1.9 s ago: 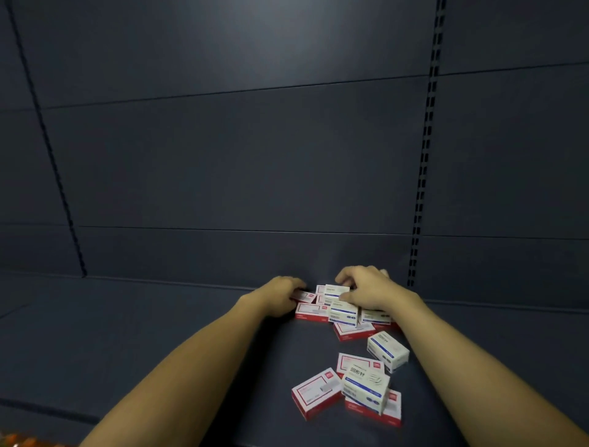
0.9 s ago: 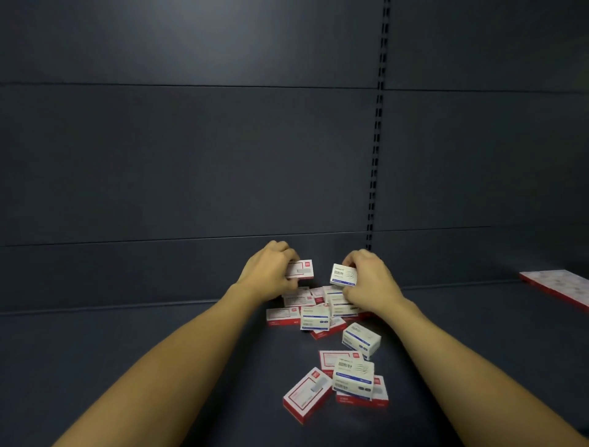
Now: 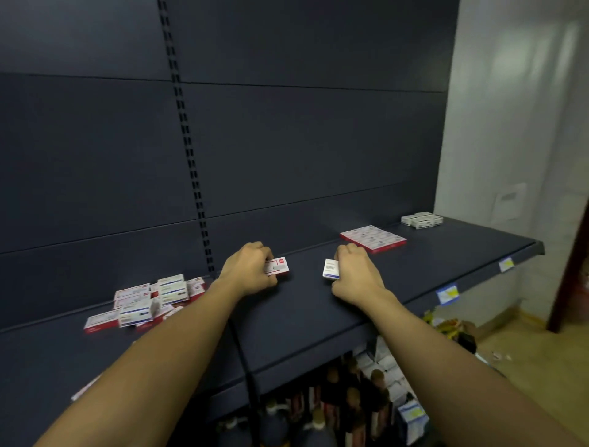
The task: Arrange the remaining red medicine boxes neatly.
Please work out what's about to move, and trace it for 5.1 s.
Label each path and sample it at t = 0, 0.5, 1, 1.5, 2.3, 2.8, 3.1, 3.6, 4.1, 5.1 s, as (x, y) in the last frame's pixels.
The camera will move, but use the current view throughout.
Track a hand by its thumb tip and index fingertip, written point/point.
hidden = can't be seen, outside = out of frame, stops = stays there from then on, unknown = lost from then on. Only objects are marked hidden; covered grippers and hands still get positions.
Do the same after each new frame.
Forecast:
red and white medicine box: (275, 266) (347, 256) (385, 230) (402, 218) (427, 216) (419, 222) (417, 222) (408, 238) (406, 244) (400, 249)
white box with blue stripe: (331, 269) (389, 263) (409, 239) (426, 224) (449, 212) (437, 221) (440, 222) hidden hidden (446, 222)
left hand: (275, 278)/(272, 262) (339, 266)/(332, 251) (381, 241)/(373, 227) (398, 229)/(390, 219) (416, 227)/(408, 218) (408, 234)/(397, 224) (412, 233)/(390, 226) (396, 248)/(384, 239) (393, 251)/(382, 236) (347, 262)/(333, 260)
right hand: (336, 282)/(337, 257) (393, 271)/(389, 249) (413, 247)/(408, 231) (429, 233)/(424, 220) (444, 220)/(439, 211) (435, 227)/(421, 216) (435, 227)/(424, 218) (425, 223)/(417, 212) (427, 228)/(417, 216) (384, 236)/(375, 233)

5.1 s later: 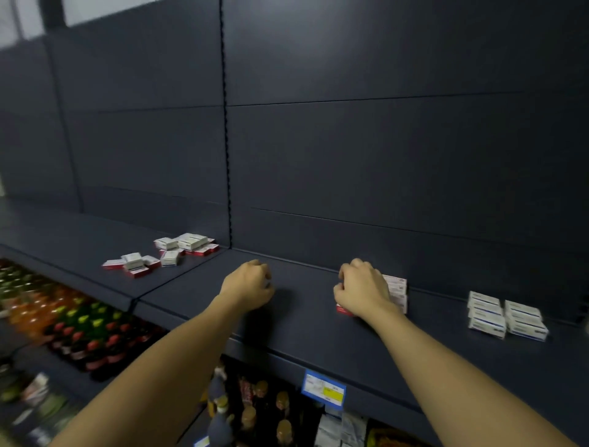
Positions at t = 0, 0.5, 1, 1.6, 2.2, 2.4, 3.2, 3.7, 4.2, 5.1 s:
white box with blue stripe: (166, 243) (166, 243) (166, 243) (166, 243) (166, 243) (166, 243) (163, 238) (164, 235) (178, 227) (249, 271)
white box with blue stripe: (192, 243) (192, 243) (192, 243) (192, 243) (192, 243) (190, 243) (193, 243) (192, 242) (203, 244) (277, 298)
left hand: (271, 282)/(269, 274) (164, 262)/(168, 263) (112, 254)/(114, 254) (127, 231)/(137, 230) (164, 235)/(169, 230) (164, 241)/(171, 233) (164, 245)/(164, 235) (164, 242)/(168, 232) (176, 236)/(181, 225) (244, 283)/(252, 269)
right hand: (340, 282)/(344, 276) (227, 265)/(236, 256) (176, 261)/(187, 253) (196, 237)/(201, 232) (197, 241)/(198, 236) (190, 246)/(196, 237) (190, 251)/(195, 235) (190, 248)/(194, 237) (200, 252)/(210, 240) (276, 312)/(294, 287)

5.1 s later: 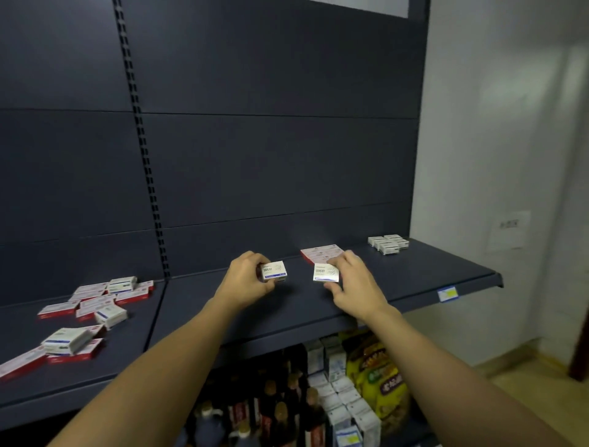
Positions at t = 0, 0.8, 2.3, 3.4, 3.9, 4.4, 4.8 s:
white box with blue stripe: (273, 270) (352, 252) (392, 253) stops
white box with blue stripe: (326, 273) (391, 256) (409, 245) hidden (421, 241) hidden hidden
left hand: (271, 283)/(270, 268) (351, 260)/(349, 248) (394, 256)/(384, 242) (368, 247)/(360, 241) (312, 265)/(303, 263) (211, 321)/(195, 317) (101, 376)/(85, 357)
right hand: (327, 283)/(328, 261) (391, 262)/(392, 244) (407, 250)/(403, 236) (404, 238)/(394, 230) (353, 255)/(345, 245) (276, 290)/(270, 279) (200, 318)/(196, 304)

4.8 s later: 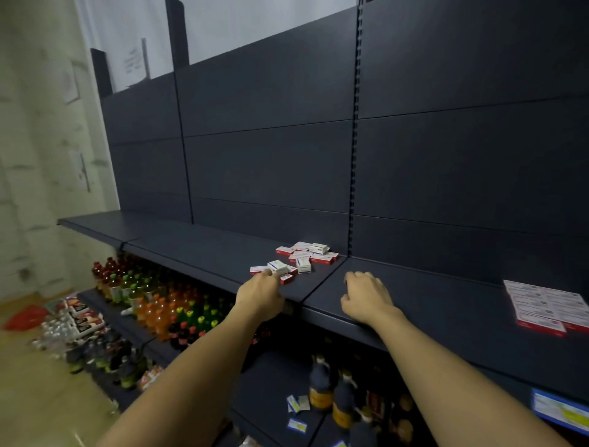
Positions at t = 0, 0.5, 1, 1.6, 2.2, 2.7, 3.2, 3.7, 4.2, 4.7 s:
white box with blue stripe: (277, 268) (277, 268) (277, 268) (276, 266) (289, 247) (319, 254) (363, 266) (410, 283) (497, 310) outside
white box with blue stripe: (304, 265) (304, 265) (303, 263) (306, 262) (323, 255) (347, 267) (401, 287) (471, 314) (584, 356) outside
left hand: (279, 294)/(278, 280) (256, 267)/(253, 263) (271, 266)/(271, 257) (271, 271)/(278, 263) (285, 256)/(288, 243) (315, 264)/(318, 253) (356, 274)/(369, 260) (402, 295)/(410, 278) (484, 323)/(490, 302) outside
right hand: (345, 292)/(349, 281) (314, 269)/(316, 263) (303, 269)/(309, 262) (300, 266)/(309, 264) (322, 262)/(325, 253) (345, 274)/(350, 265) (397, 292)/(406, 276) (466, 323)/(475, 306) (582, 368)/outside outside

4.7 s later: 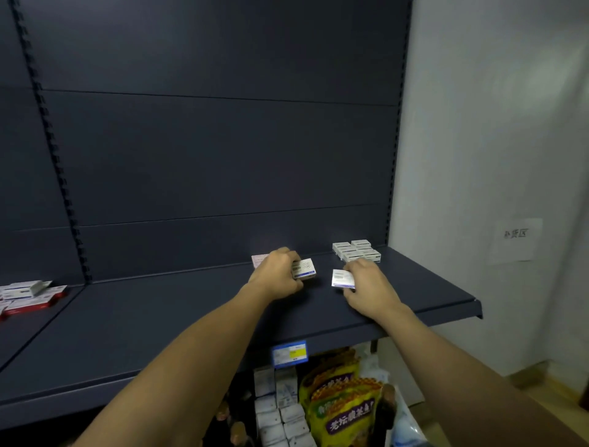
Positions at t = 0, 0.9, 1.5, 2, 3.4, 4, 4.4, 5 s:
white box with blue stripe: (304, 269) (338, 259) (356, 267) (356, 270) (371, 269) (370, 271) (370, 271) hidden
white box with blue stripe: (343, 279) (388, 258) (383, 263) (376, 262) (377, 262) (377, 262) (377, 262) hidden
left hand: (299, 281)/(298, 263) (336, 270)/(333, 256) (353, 276)/(350, 262) (353, 276)/(350, 262) (368, 278)/(354, 259) (298, 265)/(286, 260) (226, 293)/(217, 290) (52, 350)/(47, 339)
right hand: (345, 286)/(344, 272) (394, 266)/(388, 255) (389, 267)/(381, 255) (377, 265)/(380, 251) (392, 261)/(392, 256) (360, 243)/(358, 237) (308, 261)/(305, 249) (170, 306)/(172, 288)

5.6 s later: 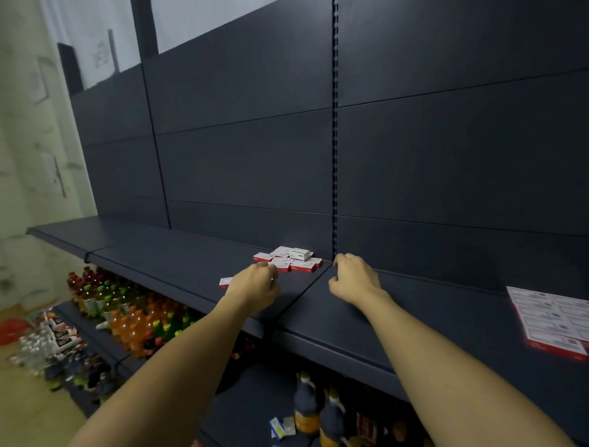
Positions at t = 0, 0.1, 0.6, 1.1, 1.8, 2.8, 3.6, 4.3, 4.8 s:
red and white medicine box: (263, 257) (263, 257) (263, 257) (263, 257) (263, 257) (262, 258) (256, 252) (299, 249) (329, 262)
white box with blue stripe: (300, 253) (300, 253) (300, 253) (300, 253) (300, 253) (298, 257) (293, 258) (335, 266) (391, 292)
left hand: (275, 281)/(274, 276) (268, 274)/(268, 269) (265, 258)/(264, 257) (260, 253)/(263, 245) (262, 261)/(269, 250) (260, 261)/(266, 250) (256, 256)/(262, 243) (300, 259)/(303, 242) (325, 269)/(332, 253)
right hand: (334, 275)/(338, 264) (327, 268)/(330, 258) (314, 257)/(317, 249) (299, 258)/(306, 244) (294, 256)/(304, 244) (294, 260)/(304, 254) (285, 261)/(297, 255) (330, 271)/(339, 262) (384, 297)/(396, 287)

